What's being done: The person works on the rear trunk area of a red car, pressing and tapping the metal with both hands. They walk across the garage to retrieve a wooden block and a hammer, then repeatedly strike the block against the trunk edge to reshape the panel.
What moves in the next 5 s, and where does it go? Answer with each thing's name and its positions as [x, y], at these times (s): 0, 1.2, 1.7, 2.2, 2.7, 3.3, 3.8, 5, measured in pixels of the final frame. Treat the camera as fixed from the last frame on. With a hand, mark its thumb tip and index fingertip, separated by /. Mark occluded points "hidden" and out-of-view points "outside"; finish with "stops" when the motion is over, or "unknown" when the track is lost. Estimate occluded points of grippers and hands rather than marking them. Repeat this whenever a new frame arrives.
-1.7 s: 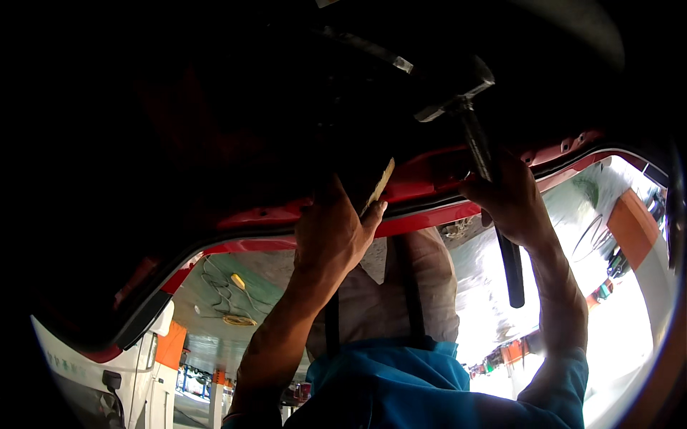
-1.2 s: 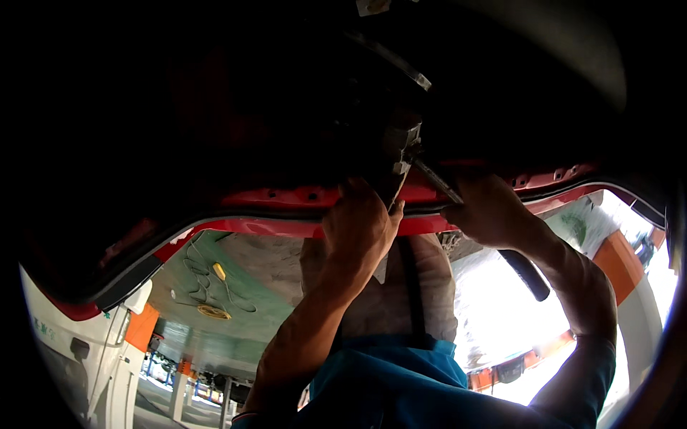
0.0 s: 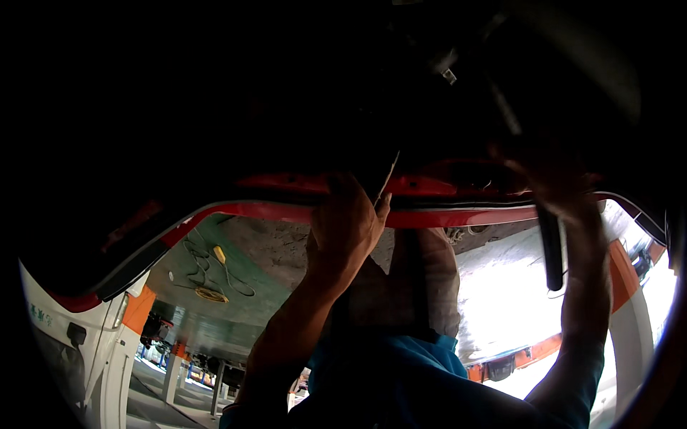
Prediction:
wooden block: [377, 174] [377, 173] [387, 151] [418, 168] [427, 166] [421, 165] [418, 168] [298, 135]
steel hammer with dark handle: [513, 123] [441, 176] [512, 163] [468, 192] [636, 215] [578, 179] [477, 186] [450, 160]
left hand: [382, 193]/[335, 167] [379, 199]/[338, 167] [384, 180]/[357, 127] [412, 193]/[410, 137] [412, 191]/[406, 139] [408, 189]/[404, 137] [403, 188]/[404, 135] [292, 171]/[275, 118]
right hand: [499, 156]/[496, 131] [448, 207]/[456, 191] [495, 192]/[503, 187] [478, 213]/[481, 189] [548, 163]/[544, 136] [541, 152]/[533, 128] [479, 206]/[474, 187] [434, 195]/[443, 192]

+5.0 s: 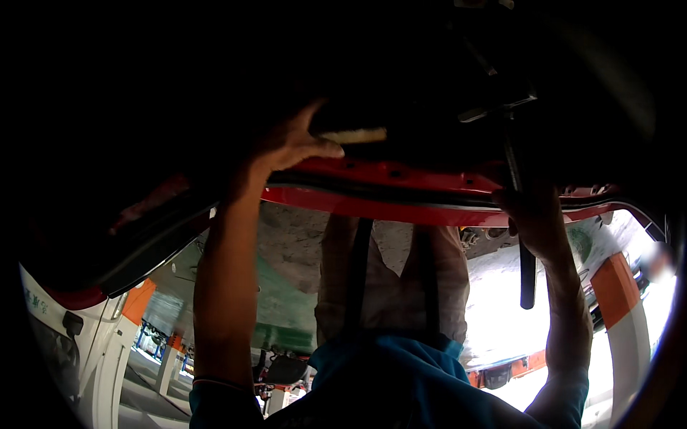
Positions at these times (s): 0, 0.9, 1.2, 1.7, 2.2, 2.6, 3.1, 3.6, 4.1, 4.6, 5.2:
wooden block: [350, 122] [353, 143] [357, 139] [336, 115] [288, 98] [393, 186] [313, 162] [312, 155] [311, 153] [306, 160] [308, 171]
steel hammer with dark handle: [512, 159] [423, 160] [574, 118] [472, 125] [472, 151] [456, 134] [435, 128] [364, 142] [521, 53] [437, 18] [424, 117]
left hand: [346, 160]/[321, 102] [343, 170]/[333, 117] [347, 168]/[333, 113] [331, 140]/[299, 96] [301, 127]/[259, 97] [404, 216]/[356, 165] [332, 186]/[288, 165] [336, 173]/[288, 160] [326, 177]/[281, 170] [328, 180]/[278, 172] [324, 196]/[270, 178]
right hand: [497, 191]/[504, 189] [431, 183]/[433, 161] [495, 98]/[490, 98] [455, 149]/[458, 127] [461, 168]/[465, 163] [451, 167]/[451, 157] [429, 161]/[435, 152] [379, 167]/[383, 155] [433, 22]/[439, 24] [418, 40]/[427, 45] [421, 157]/[424, 141]

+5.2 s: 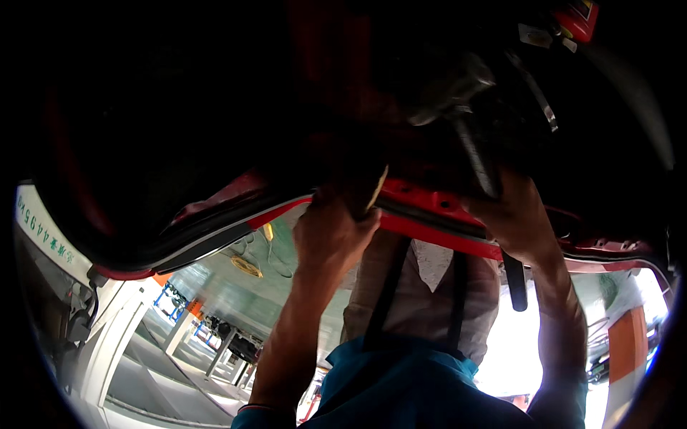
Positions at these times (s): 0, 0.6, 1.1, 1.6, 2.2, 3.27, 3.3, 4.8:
wooden block: [363, 187] [349, 156] [397, 178] [402, 177] [402, 179] [501, 197] [502, 197] [502, 187]
steel hammer with dark handle: [477, 159] [554, 213] [545, 207] [581, 151] [552, 167] [543, 225] [547, 226] [594, 249]
left hand: [374, 212]/[326, 187] [371, 183]/[315, 148] [410, 206]/[368, 172] [407, 203]/[370, 178] [411, 207]/[378, 172] [495, 217]/[495, 171] [495, 219]/[495, 173] [478, 212]/[475, 155]
right hand: [468, 197]/[473, 181] [533, 228]/[537, 223] [525, 230]/[533, 229] [561, 169]/[562, 153] [537, 196]/[542, 188] [541, 253]/[548, 232] [542, 250]/[549, 236] [563, 263]/[572, 251]

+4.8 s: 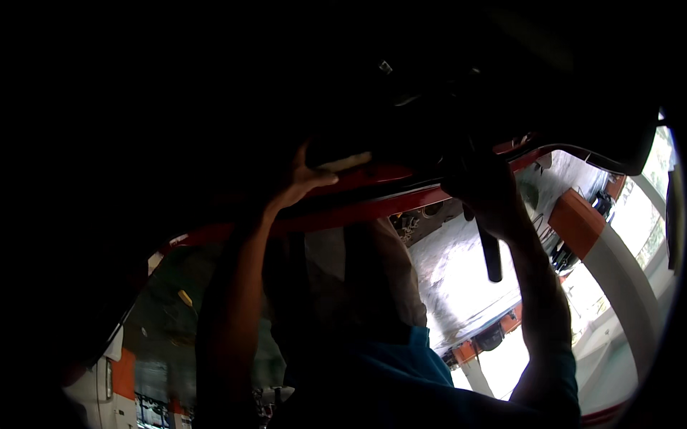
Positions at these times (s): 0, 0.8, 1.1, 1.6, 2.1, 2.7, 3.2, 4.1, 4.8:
wooden block: [337, 149] [464, 112] [467, 104] [452, 121] [462, 132] [459, 143] [454, 145] [467, 145] [470, 149]
steel hammer with dark handle: [464, 150] [459, 238] [511, 212] [524, 185] [522, 191] [526, 183] [509, 172] [555, 212] [480, 192]
left hand: [324, 185]/[298, 134] [478, 129]/[442, 106] [483, 118]/[450, 100] [460, 144]/[437, 102] [467, 155]/[450, 112] [459, 169]/[445, 124] [448, 167]/[441, 125] [451, 166]/[453, 129] [453, 168]/[457, 133]
right hand: [436, 182]/[441, 166] [471, 269]/[473, 257] [510, 239]/[514, 231] [516, 213]/[517, 207] [510, 216]/[509, 209] [510, 211]/[514, 203] [498, 192]/[500, 193] [535, 217]/[526, 211] [477, 205]/[479, 200]

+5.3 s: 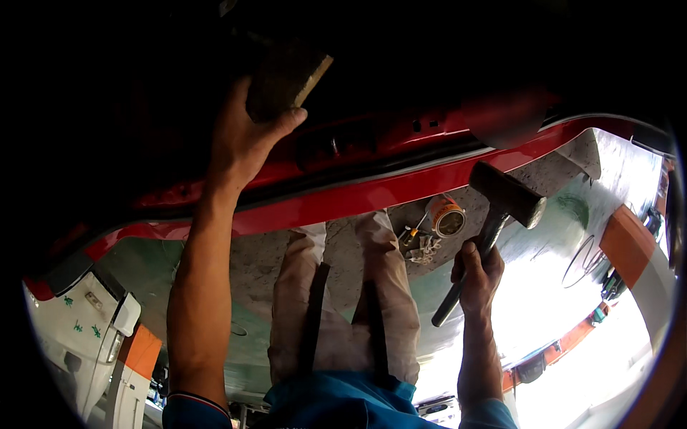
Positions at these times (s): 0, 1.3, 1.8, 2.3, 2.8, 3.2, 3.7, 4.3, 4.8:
wooden block: [288, 82] [336, 93] [377, 90] [416, 96] [415, 100] [415, 110] [364, 47] [410, 102] [413, 108]
steel hammer with dark handle: [494, 223] [401, 197] [442, 252] [452, 254] [550, 194] [513, 218] [519, 203] [555, 141] [467, 102]
left hand: [306, 112]/[275, 78] [350, 117]/[319, 93] [393, 114]/[356, 78] [426, 121]/[394, 82] [426, 123]/[393, 84] [422, 127]/[395, 86] [380, 57]/[344, 61] [419, 122]/[371, 87] [418, 131]/[403, 87]
right hand: [469, 240]/[463, 248] [403, 228]/[426, 227] [435, 274]/[446, 260] [444, 278]/[456, 275] [513, 191]/[517, 199] [484, 226]/[493, 235] [498, 227]/[504, 230] [541, 171]/[548, 173] [485, 138]/[495, 131]

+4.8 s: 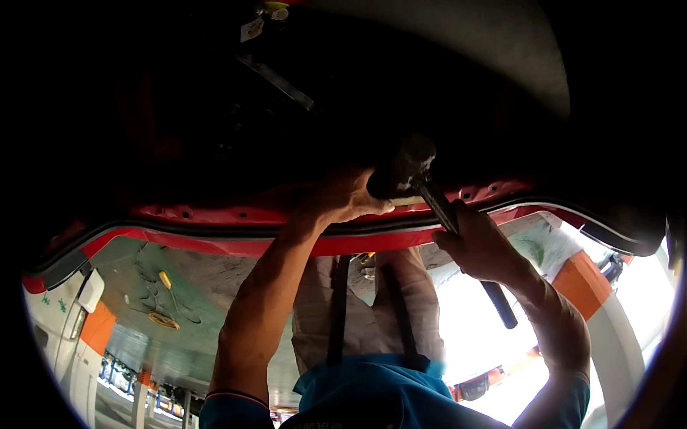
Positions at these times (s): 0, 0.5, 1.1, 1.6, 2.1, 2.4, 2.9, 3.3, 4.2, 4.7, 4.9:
wooden block: [393, 188] [408, 186] [406, 192] [404, 193] [394, 170] [449, 164] [487, 177] [492, 170] [493, 169] [498, 174] [499, 173]
steel hammer with dark handle: [436, 199] [466, 171] [444, 202] [442, 213] [554, 204] [559, 206] [521, 202] [607, 213] [552, 197] [593, 230] [532, 187]
left hand: [392, 210]/[390, 164] [393, 207]/[388, 168] [390, 213]/[385, 168] [384, 214]/[371, 172] [392, 194]/[372, 159] [448, 188]/[423, 154] [482, 198]/[477, 159] [491, 198]/[474, 158] [492, 191]/[473, 157] [499, 197]/[476, 162] [494, 197]/[480, 156]
right hand: [440, 232]/[450, 225] [470, 191]/[480, 187] [450, 226]/[444, 215] [441, 233]/[450, 193] [530, 231]/[540, 232] [540, 229]/[547, 228] [519, 225]/[523, 217] [592, 177]/[598, 148] [550, 200]/[551, 192] [562, 174]/[571, 143] [529, 198]/[535, 174]

